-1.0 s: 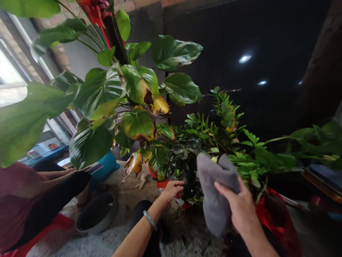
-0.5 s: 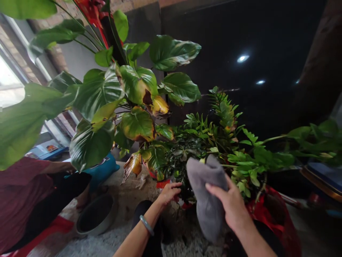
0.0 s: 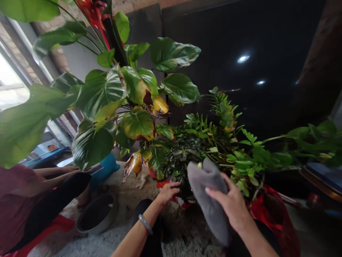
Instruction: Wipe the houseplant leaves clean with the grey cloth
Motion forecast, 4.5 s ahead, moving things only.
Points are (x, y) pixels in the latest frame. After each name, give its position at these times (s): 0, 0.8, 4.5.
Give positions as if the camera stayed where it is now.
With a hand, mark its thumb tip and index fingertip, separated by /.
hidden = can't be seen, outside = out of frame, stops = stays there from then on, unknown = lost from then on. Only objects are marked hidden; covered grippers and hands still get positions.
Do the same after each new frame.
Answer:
grey cloth with yellow underside: (209, 194) (196, 194) (165, 177)
right hand: (206, 187)/(208, 175) (195, 183)/(197, 174) (169, 182)/(167, 164)

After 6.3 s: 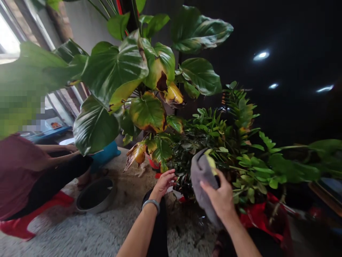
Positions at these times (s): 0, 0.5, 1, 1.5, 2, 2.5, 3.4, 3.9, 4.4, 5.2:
grey cloth with yellow underside: (205, 182) (213, 179) (216, 184) (209, 191) (214, 179) (178, 162) (172, 162) (184, 168) (186, 176) (177, 190)
right hand: (205, 183)/(209, 171) (213, 181)/(221, 173) (215, 183)/(221, 177) (210, 185)/(215, 179) (214, 180)/(223, 173) (180, 175)/(184, 161) (171, 166)/(176, 151) (181, 168)/(186, 154) (185, 177)/(189, 162) (179, 190)/(180, 176)

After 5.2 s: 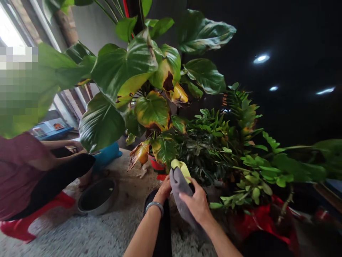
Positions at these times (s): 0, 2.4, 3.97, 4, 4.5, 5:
grey cloth with yellow underside: (182, 189) (220, 179) (215, 174) (215, 166) (209, 164) (197, 187)
left hand: (182, 176)/(181, 174) (228, 175)/(223, 168) (220, 172)/(216, 165) (220, 165)/(215, 157) (217, 160)/(211, 155) (204, 177)/(202, 176)

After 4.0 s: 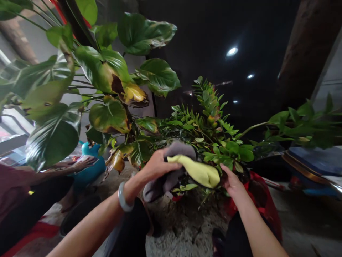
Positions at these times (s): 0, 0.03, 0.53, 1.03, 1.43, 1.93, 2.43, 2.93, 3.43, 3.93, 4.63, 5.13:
grey cloth with yellow underside: (178, 168) (178, 160) (173, 159) (166, 184) (165, 210) (159, 240) (170, 236) (184, 228) (184, 219) (165, 185) (177, 154) (175, 154)
left hand: (180, 165)/(181, 159) (180, 158)/(179, 151) (178, 154)/(177, 150) (170, 173)/(173, 172) (164, 185)/(174, 183) (171, 238)/(180, 203) unknown

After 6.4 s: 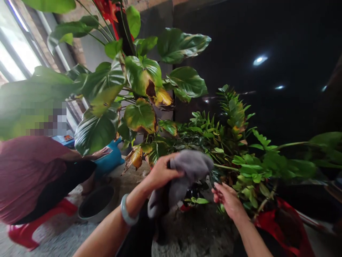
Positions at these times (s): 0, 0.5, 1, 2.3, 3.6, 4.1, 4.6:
grey cloth with yellow underside: (184, 175) (186, 169) hidden (155, 169) (162, 194) (167, 196) (186, 198)
right hand: (211, 184)/(215, 187) (212, 183)/(216, 186) (210, 186)/(215, 189) (204, 188)/(208, 190) (207, 188)/(210, 190) (205, 188)/(208, 193) (205, 190)/(209, 193)

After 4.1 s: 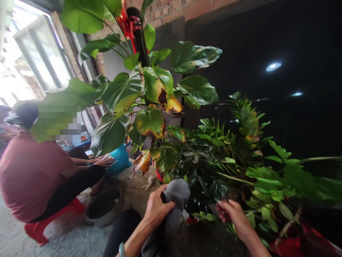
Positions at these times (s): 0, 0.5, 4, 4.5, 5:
grey cloth with yellow underside: (174, 204) (195, 208) (201, 180) (222, 206) (216, 207)
left hand: (173, 200)/(175, 187) (195, 205)/(198, 190) (199, 183)/(203, 169) (218, 207)/(224, 195) (214, 208)/(219, 194)

